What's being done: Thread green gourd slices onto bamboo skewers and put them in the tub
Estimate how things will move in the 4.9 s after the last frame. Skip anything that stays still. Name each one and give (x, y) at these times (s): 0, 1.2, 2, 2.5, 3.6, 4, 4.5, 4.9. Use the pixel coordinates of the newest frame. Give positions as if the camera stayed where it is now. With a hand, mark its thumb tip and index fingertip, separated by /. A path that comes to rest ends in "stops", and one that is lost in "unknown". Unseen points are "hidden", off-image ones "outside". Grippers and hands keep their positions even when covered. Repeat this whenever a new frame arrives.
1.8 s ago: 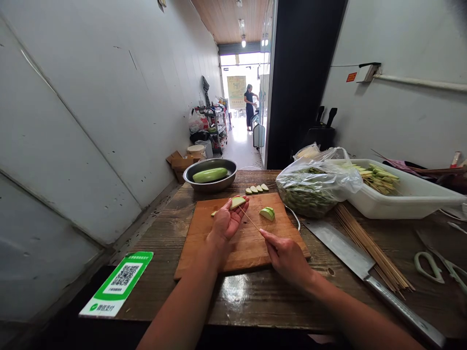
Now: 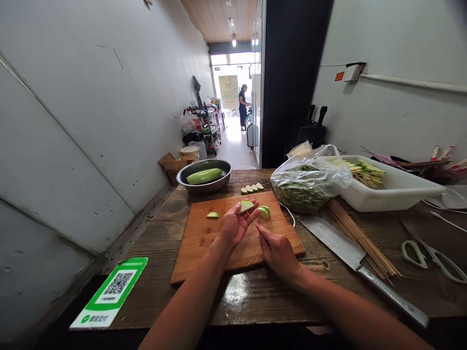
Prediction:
half-moon green gourd slice: (247, 206) (289, 197) (285, 198) (277, 200) (262, 217) (257, 230) stops
half-moon green gourd slice: hidden (265, 210) (262, 209) (263, 207) (237, 201) stops
left hand: (240, 204)/(247, 200) (269, 220)/(262, 205) (263, 218)/(263, 204) (265, 217)/(264, 200) (231, 201)/(235, 199) (227, 200)/(231, 197) stops
right hand: (261, 236)/(253, 225) (290, 203)/(283, 206) (287, 206)/(279, 209) (279, 206)/(271, 211) (265, 224)/(262, 231) (262, 237)/(257, 244) stops

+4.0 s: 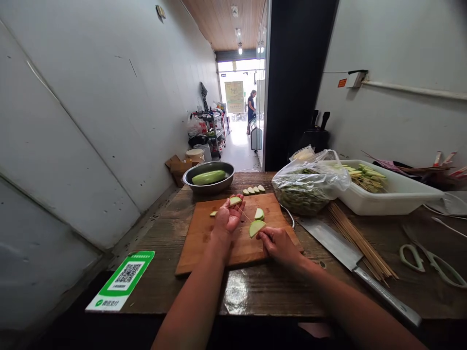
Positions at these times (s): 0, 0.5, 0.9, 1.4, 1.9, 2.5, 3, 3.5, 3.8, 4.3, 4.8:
half-moon green gourd slice: (235, 201) (236, 201) (236, 201) (235, 202) (238, 202) (239, 201) (241, 201) (242, 201) (243, 201) (246, 202) (248, 201)
left hand: (230, 200)/(233, 196) (229, 200)/(234, 194) (230, 199)/(234, 194) (229, 200)/(233, 194) (232, 200)/(235, 193) (234, 201)/(239, 194) (235, 201)/(239, 194) (238, 201)/(242, 193) (239, 201)/(243, 193) (241, 200)/(248, 197) (243, 200)/(249, 198)

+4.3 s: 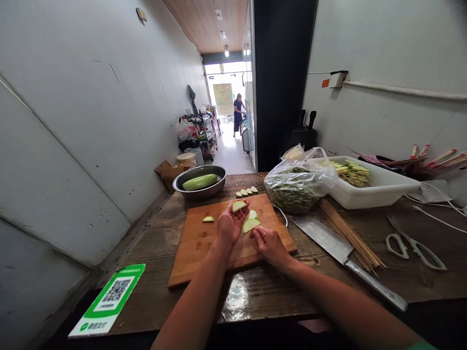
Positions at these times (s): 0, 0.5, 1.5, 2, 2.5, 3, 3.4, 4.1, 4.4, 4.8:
bamboo skewer pair: (250, 223) (252, 223) (271, 206) (267, 204) (266, 204) (248, 223) (249, 226) (250, 226) (252, 226) (254, 225)
half-moon green gourd slice: (251, 225) (253, 225) (271, 206) (267, 204) (267, 204) (252, 226) (252, 229) (253, 229) stops
half-moon green gourd slice: (239, 206) (241, 205) (266, 197) (262, 194) (261, 195) (241, 217) (243, 219) (243, 219) (245, 218) (247, 218)
half-moon green gourd slice: (252, 214) (252, 214) (257, 211) (257, 213) (251, 207) (228, 205) (228, 206) (231, 206) (235, 206) (236, 207)
left hand: (233, 204)/(240, 200) (235, 203)/(241, 201) (254, 219)/(256, 208) (258, 220)/(259, 211) (255, 211)/(255, 209) (224, 205)/(230, 203) (224, 205)/(228, 202) (227, 205)/(229, 204) (231, 205)/(232, 204) (233, 206)/(235, 204)
right hand: (253, 232)/(250, 240) (255, 232)/(252, 241) (271, 209)/(266, 216) (267, 209)/(262, 215) (268, 209)/(262, 215) (256, 234)/(254, 243) stops

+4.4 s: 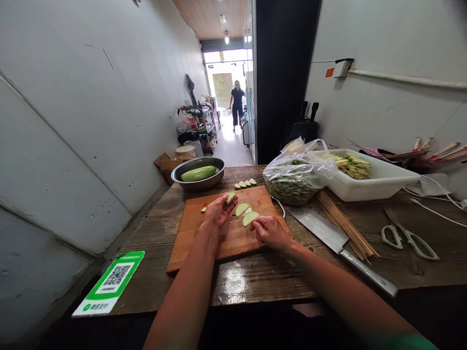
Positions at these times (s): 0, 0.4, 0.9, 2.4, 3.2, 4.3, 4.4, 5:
bamboo skewer pair: (248, 216) (250, 215) (248, 212) (247, 210) (247, 211) (268, 195) (268, 194) (246, 213)
half-moon green gourd slice: (250, 218) (252, 218) (250, 215) (248, 212) (249, 212) (269, 196) (268, 195) (248, 216)
half-moon green gourd slice: (242, 208) (244, 208) (241, 205) (242, 201) (243, 204) (264, 188) (264, 188) (241, 210)
half-moon green gourd slice: (231, 196) (233, 197) (231, 194) (234, 193) (234, 192) (261, 182) (260, 182) (234, 204)
half-moon green gourd slice: (248, 210) (248, 210) hidden hidden hidden (250, 209) (247, 208) (227, 193)
left hand: (228, 196)/(229, 195) (229, 197)/(232, 195) (227, 192)/(230, 192) (242, 194)/(244, 194) (227, 188)/(233, 191) (254, 213)/(250, 211) (249, 210)/(249, 207) (224, 193)/(223, 191)
right hand: (255, 224)/(251, 233) (255, 224)/(253, 233) (254, 222)/(251, 230) (251, 219)/(249, 227) (251, 219)/(248, 228) (269, 201)/(266, 208) (268, 201)/(265, 209) (253, 222)/(252, 230)

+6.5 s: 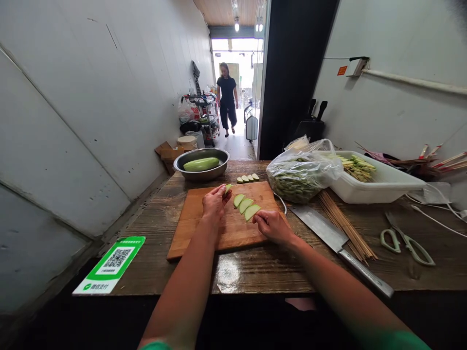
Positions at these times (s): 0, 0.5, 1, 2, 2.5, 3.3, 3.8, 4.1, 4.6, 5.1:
half-moon green gourd slice: (239, 199) (239, 200) (239, 201) (240, 201) (240, 199) (241, 192) stops
half-moon green gourd slice: (228, 187) (230, 188) (229, 188) (234, 190) (236, 191) (235, 185) (236, 185) (236, 183) (237, 182) (236, 186)
left hand: (226, 187)/(226, 185) (228, 187)/(228, 185) (227, 187)/(227, 187) (231, 190)/(231, 189) (234, 191)/(235, 189) (239, 189)/(244, 188) (245, 191)/(247, 189) (244, 189)/(248, 186) (246, 191)/(250, 189) (245, 192)/(249, 193)
right hand: (257, 218)/(254, 226) (257, 219)/(254, 226) (256, 219)/(253, 227) (256, 219)/(251, 225) (255, 219)/(252, 225) (254, 212)/(249, 219) (252, 213)/(248, 218) (252, 211)/(247, 215) (252, 210)/(247, 214) (251, 213)/(247, 218)

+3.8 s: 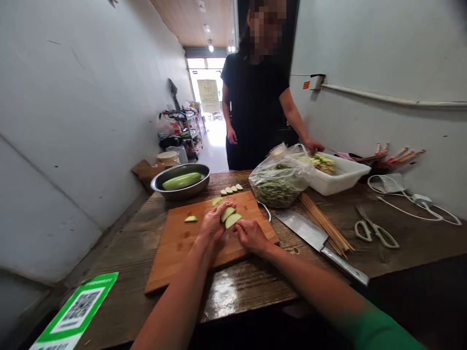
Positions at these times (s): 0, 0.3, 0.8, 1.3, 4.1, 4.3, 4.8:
bamboo skewer pair: (231, 217) (230, 215) (230, 215) (229, 218) (276, 152) (233, 168) (191, 103)
half-moon green gourd slice: (233, 221) (231, 218) (232, 218) (231, 221) (278, 154) (234, 170) (195, 104)
half-moon green gourd slice: (228, 213) (227, 212) (228, 210) (227, 214) (275, 148) (229, 155) (188, 90)
half-moon green gourd slice: (223, 208) (222, 207) (222, 204) (221, 208) (270, 142) (224, 150) (174, 87)
half-moon green gourd slice: (217, 201) (217, 199) (217, 198) (217, 202) (266, 134) (219, 145) (164, 82)
left hand: (227, 205)/(229, 203) (225, 204)/(229, 201) (228, 206)/(231, 203) (227, 207)/(231, 207) (221, 161)/(229, 165) (222, 134)/(227, 143) (180, 63)/(194, 93)
right hand: (236, 227)/(232, 233) (235, 226)/(231, 230) (235, 224)/(231, 229) (235, 227)/(231, 234) (281, 156)/(277, 165) (236, 168)/(232, 186) (193, 90)/(184, 120)

